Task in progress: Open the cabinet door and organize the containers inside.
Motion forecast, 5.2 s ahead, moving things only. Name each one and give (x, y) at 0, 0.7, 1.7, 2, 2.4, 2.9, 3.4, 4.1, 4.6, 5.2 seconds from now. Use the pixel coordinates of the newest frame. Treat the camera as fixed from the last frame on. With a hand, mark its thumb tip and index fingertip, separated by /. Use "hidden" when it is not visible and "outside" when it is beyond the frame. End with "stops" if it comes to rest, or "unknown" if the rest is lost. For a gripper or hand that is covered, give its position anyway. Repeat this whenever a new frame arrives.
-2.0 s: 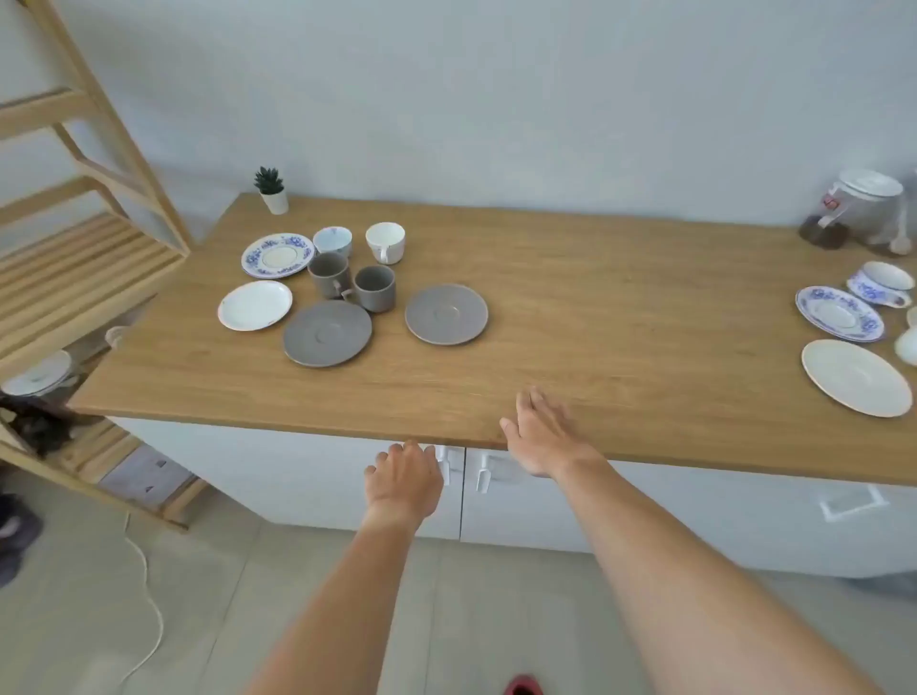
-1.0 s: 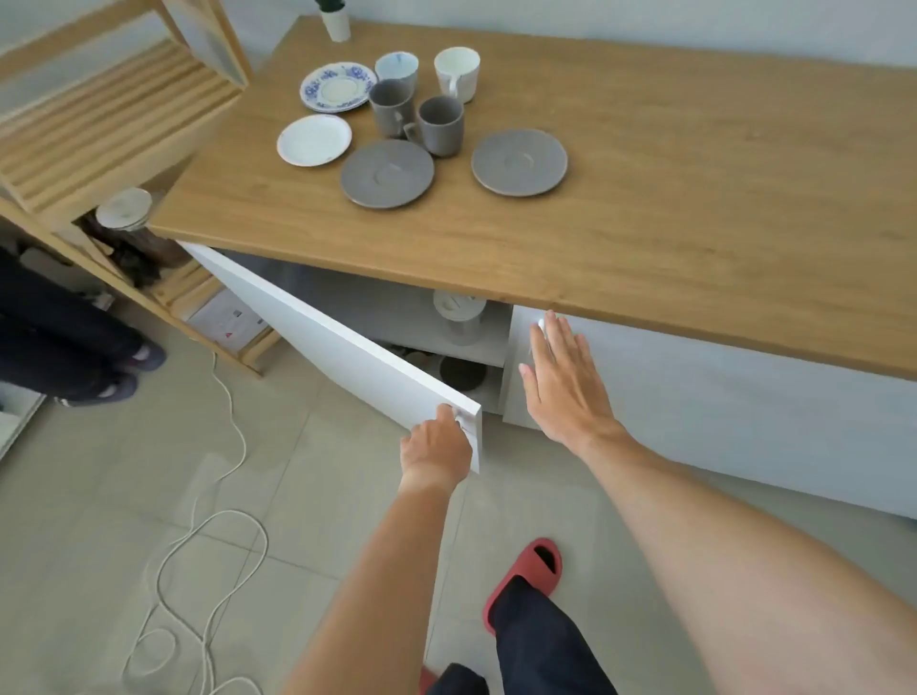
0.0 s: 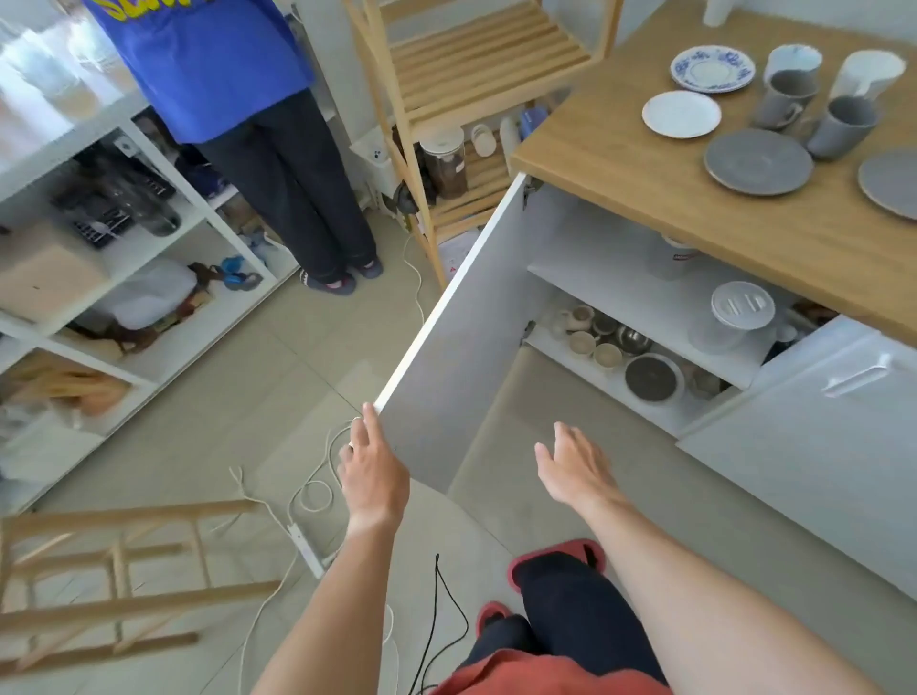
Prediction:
white cabinet door: (456, 337) (492, 228) stops
clear container with white lid: (731, 315) (731, 315) (634, 270) (593, 247) (563, 227) (562, 225) (560, 222) stops
clear container with white lid and red label: (673, 255) (673, 255) (673, 255) (668, 248) (662, 239) (609, 225) (601, 224) (579, 205) stops
left hand: (375, 466)/(361, 407) (611, 341)/(616, 322) (636, 295)/(629, 256) (595, 266)/(583, 231) (560, 244)/(563, 216) (566, 242)/(569, 213) (570, 242)/(569, 213) (589, 229)/(586, 209) (586, 232)/(590, 202) (588, 231)/(591, 202)
right hand: (543, 443)/(559, 430) (696, 340)/(716, 330) (663, 278)/(665, 277) unknown

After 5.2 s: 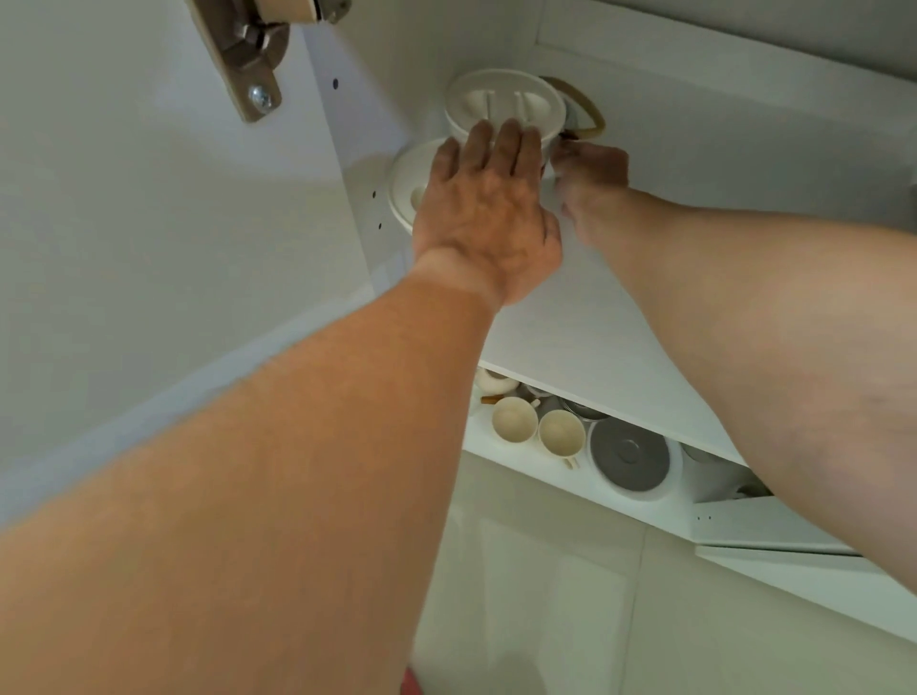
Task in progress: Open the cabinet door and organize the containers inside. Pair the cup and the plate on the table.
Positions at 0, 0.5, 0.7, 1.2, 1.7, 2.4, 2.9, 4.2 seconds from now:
blue and white teapot: (569, 126) (600, 95) hidden hidden hidden hidden hidden hidden
left hand: (538, 205)/(525, 122) (585, 215)/(561, 119) (619, 284)/(589, 192) unknown
right hand: (545, 138)/(541, 169) (584, 264)/(608, 245) (638, 341)/(663, 304) unknown

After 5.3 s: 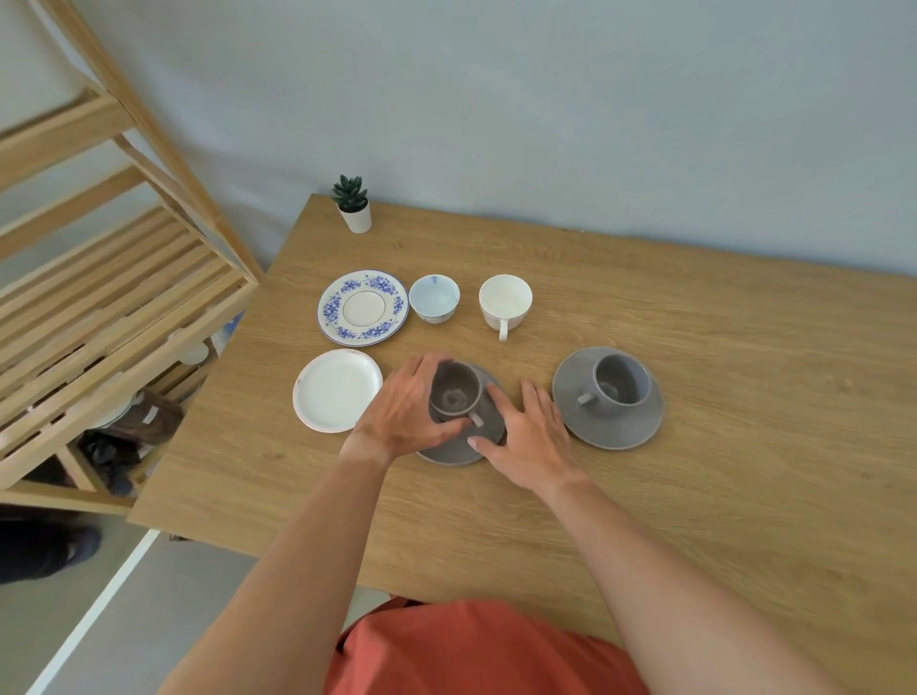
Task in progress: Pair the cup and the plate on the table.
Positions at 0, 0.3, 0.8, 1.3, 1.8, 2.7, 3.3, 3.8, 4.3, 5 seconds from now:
white teacup: (504, 302) (504, 302) (504, 302) (502, 292) (370, 284) (318, 372) stops
white saucer: (338, 390) (338, 390) (338, 390) (344, 382) (342, 379) (320, 394) (330, 382) stops
small pale blue cup: (434, 298) (434, 298) (434, 298) (434, 298) (434, 298) (434, 298) (434, 298) (413, 272) (384, 286) (391, 282)
blue floral saucer: (362, 308) (362, 308) (362, 308) (362, 308) (362, 308) (362, 308) (362, 308) (370, 303) (380, 303) (389, 300)
left hand: (471, 421)/(453, 358) (474, 428)/(450, 361) (400, 383)/(378, 355) (362, 414)/(304, 352) (355, 413)/(310, 349) (343, 416)/(303, 352) (284, 326)/(288, 323) (334, 311)/(330, 295) (350, 305)/(346, 289) (360, 301)/(356, 290)
right hand: (472, 436)/(494, 380) (477, 434)/(495, 380) (508, 341)/(522, 315) (480, 309)/(518, 278) (347, 312)/(372, 256) (311, 403)/(314, 331) (406, 318)/(432, 275) (392, 293)/(423, 252) (368, 306)/(393, 260) (371, 305)/(403, 269)

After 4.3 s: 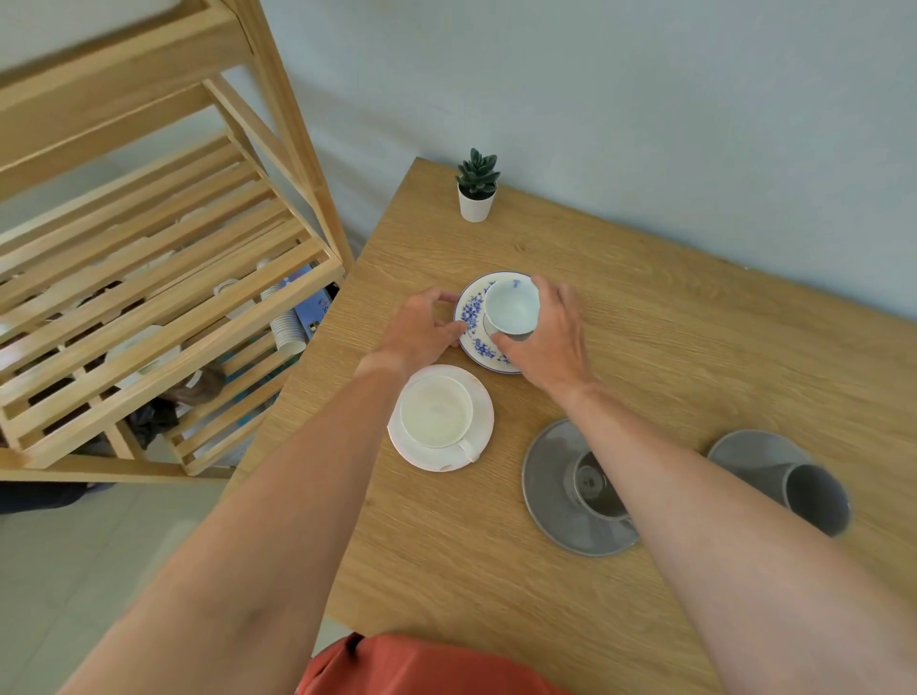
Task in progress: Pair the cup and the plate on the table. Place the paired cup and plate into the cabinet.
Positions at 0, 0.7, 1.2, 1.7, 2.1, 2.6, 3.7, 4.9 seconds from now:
small pale blue cup: (512, 308) (519, 303) (568, 261) (645, 444) outside outside (479, 477) hidden
blue floral saucer: (499, 324) (511, 323) (550, 287) (618, 479) outside outside (466, 498) hidden
left hand: (466, 324)/(462, 300) (477, 320)/(474, 305) (499, 289)/(498, 265) (548, 471)/(552, 431) outside outside (451, 497)/(447, 477) outside
right hand: (493, 334)/(530, 279) (498, 333)/(538, 291) (537, 304)/(591, 245) (603, 498)/(684, 443) outside outside (449, 510)/(494, 483) outside

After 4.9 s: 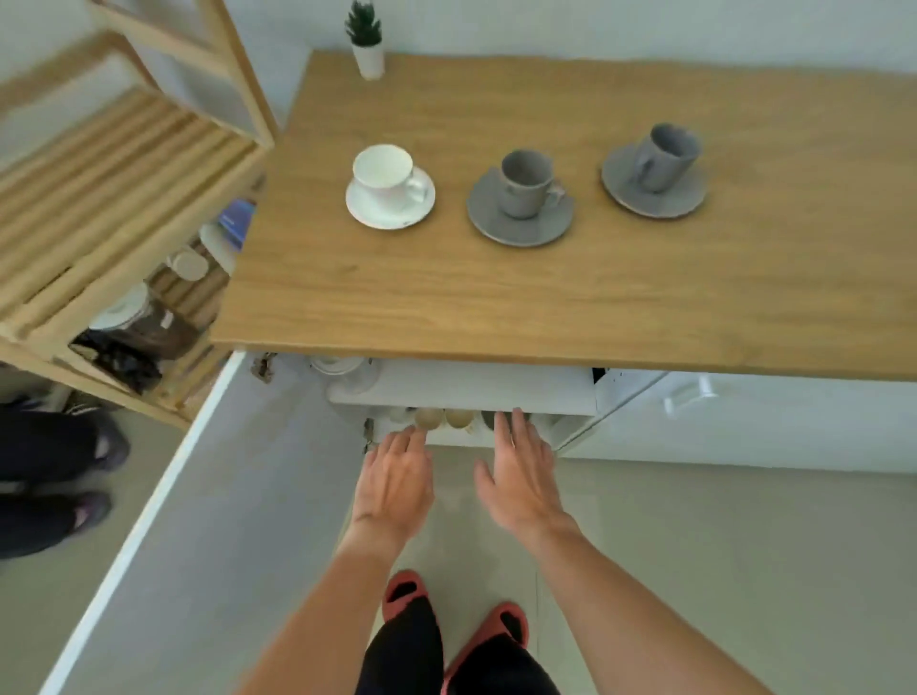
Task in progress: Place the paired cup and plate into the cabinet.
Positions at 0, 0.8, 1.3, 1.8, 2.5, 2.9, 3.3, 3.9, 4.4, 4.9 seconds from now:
gray cup: (526, 183) (526, 183) (531, 184) (526, 241) (504, 451) (455, 409) (445, 368) (445, 352) hidden hidden
gray saucer: (520, 209) (520, 209) (528, 207) (540, 267) (518, 456) (462, 421) (452, 381) (452, 363) (454, 373) (454, 373)
left hand: (419, 458)/(418, 431) (487, 217)/(474, 186) (542, 208)/(528, 147) (554, 272)/(523, 215) (540, 484)/(499, 420) (476, 430)/(445, 392) (462, 391)/(438, 356) (462, 378)/(427, 337) (468, 428)/(465, 406) (549, 336)/(556, 323)
right hand: (479, 454)/(503, 408) (556, 246)/(580, 232) (536, 220)/(561, 223) (567, 287)/(578, 281) (549, 469)/(557, 453) (481, 431)/(492, 419) (467, 392)/(477, 384) (471, 367)/(488, 368) (530, 435)/(547, 407) (634, 324)/(652, 298)

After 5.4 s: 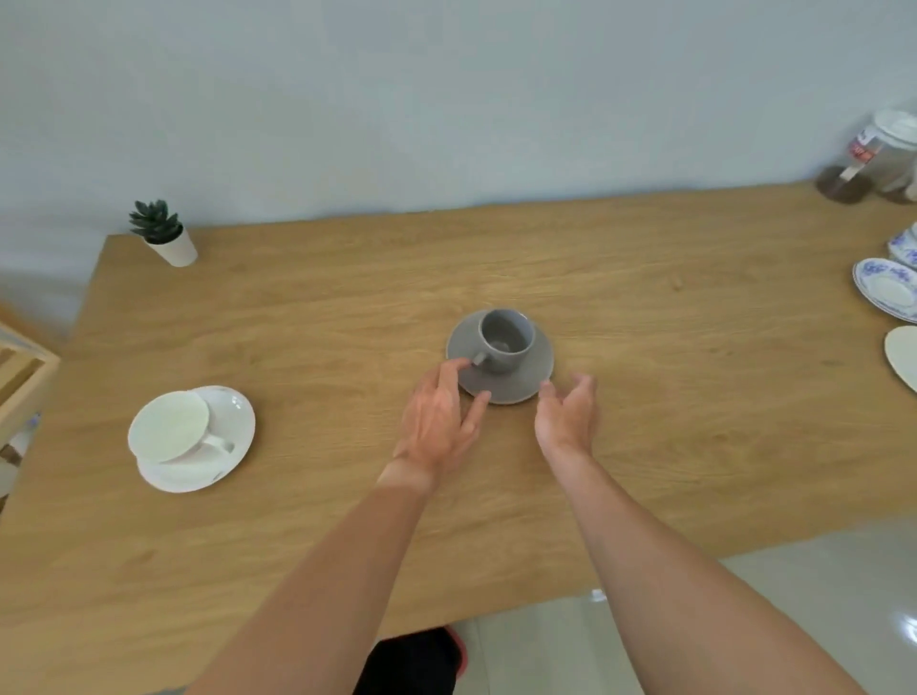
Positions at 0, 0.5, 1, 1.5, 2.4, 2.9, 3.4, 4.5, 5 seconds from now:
gray cup: (504, 341) (510, 345) (502, 493) outside (433, 545) (424, 523) (416, 502) hidden hidden
gray saucer: (499, 360) (504, 369) (501, 517) outside (432, 559) (425, 535) (417, 511) hidden hidden
left hand: (484, 394)/(466, 366) (485, 366)/(479, 366) (476, 538)/(469, 544) outside (421, 573)/(417, 575) unknown
right hand: (549, 381)/(568, 374) (530, 389)/(549, 376) (542, 537)/(553, 502) outside/(558, 693) (461, 563)/(465, 548) unknown

